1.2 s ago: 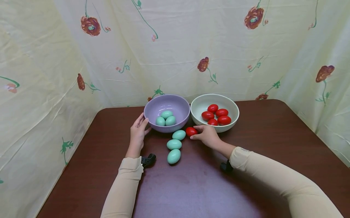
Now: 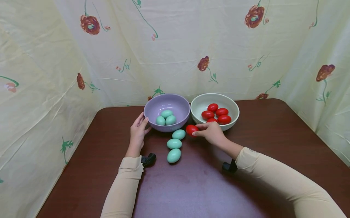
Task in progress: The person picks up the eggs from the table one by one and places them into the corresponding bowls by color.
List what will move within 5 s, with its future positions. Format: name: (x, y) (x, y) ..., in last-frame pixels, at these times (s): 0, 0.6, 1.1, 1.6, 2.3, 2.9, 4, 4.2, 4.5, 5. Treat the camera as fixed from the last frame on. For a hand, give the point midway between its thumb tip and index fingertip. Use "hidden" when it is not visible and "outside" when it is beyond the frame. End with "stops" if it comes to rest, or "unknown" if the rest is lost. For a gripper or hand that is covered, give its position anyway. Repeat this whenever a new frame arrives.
red egg: (192, 130) (194, 123) (197, 116) (202, 113) (204, 114) (202, 115) (201, 117) stops
right hand: (194, 129) (196, 122) (200, 115) (204, 111) (205, 112) (203, 113) (203, 115) (204, 113) (203, 109) (193, 116)

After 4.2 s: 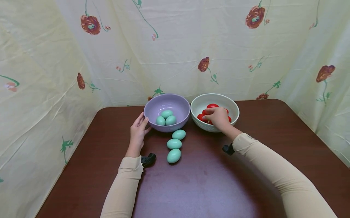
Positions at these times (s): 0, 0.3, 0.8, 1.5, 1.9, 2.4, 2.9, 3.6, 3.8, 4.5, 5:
right hand: (204, 114) (203, 109) (193, 116) (183, 129) (182, 131) (181, 132) (180, 131) (179, 132) (179, 133) (179, 132) (182, 131)

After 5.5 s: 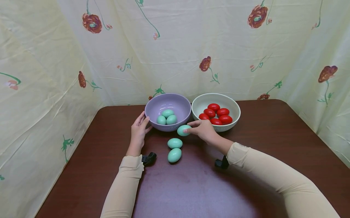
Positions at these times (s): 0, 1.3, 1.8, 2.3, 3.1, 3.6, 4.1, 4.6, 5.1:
mint green egg: (184, 130) (177, 116) (174, 110) (169, 107) (162, 110) (159, 112) (160, 113) (161, 114) (160, 118)
right hand: (184, 128) (178, 114) (174, 108) (170, 104) (161, 108) (157, 110) (158, 111) (158, 113) (158, 116)

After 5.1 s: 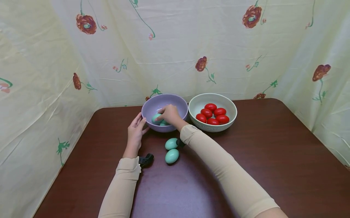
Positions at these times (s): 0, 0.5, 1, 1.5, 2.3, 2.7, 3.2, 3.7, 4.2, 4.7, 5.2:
mint green egg: (172, 144) (172, 144) (172, 144) (172, 144) (172, 144) (172, 144) (172, 144) (172, 144) (172, 144) (168, 138) (162, 129)
right hand: (155, 117) (155, 116) (161, 113) (170, 126) (172, 138) (172, 139) (171, 141) (170, 142) (170, 142) (166, 136) (160, 127)

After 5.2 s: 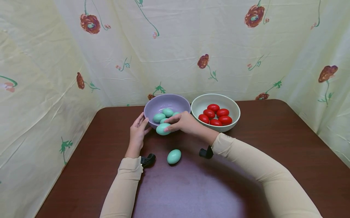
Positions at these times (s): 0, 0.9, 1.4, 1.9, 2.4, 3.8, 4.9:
mint green egg: (164, 129) (159, 115) (157, 117) (156, 118) (157, 119) (165, 120) (165, 120)
right hand: (162, 127) (158, 112) (155, 114) (154, 116) (154, 118) (169, 136) (174, 150)

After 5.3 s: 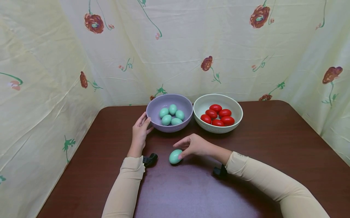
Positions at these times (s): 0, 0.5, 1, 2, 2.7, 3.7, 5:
mint green egg: (176, 157) (175, 157) (174, 158) (168, 133) (160, 116) (157, 116) (161, 121)
right hand: (175, 153) (174, 155) (173, 158) (168, 131) (160, 115) (155, 116) (176, 106)

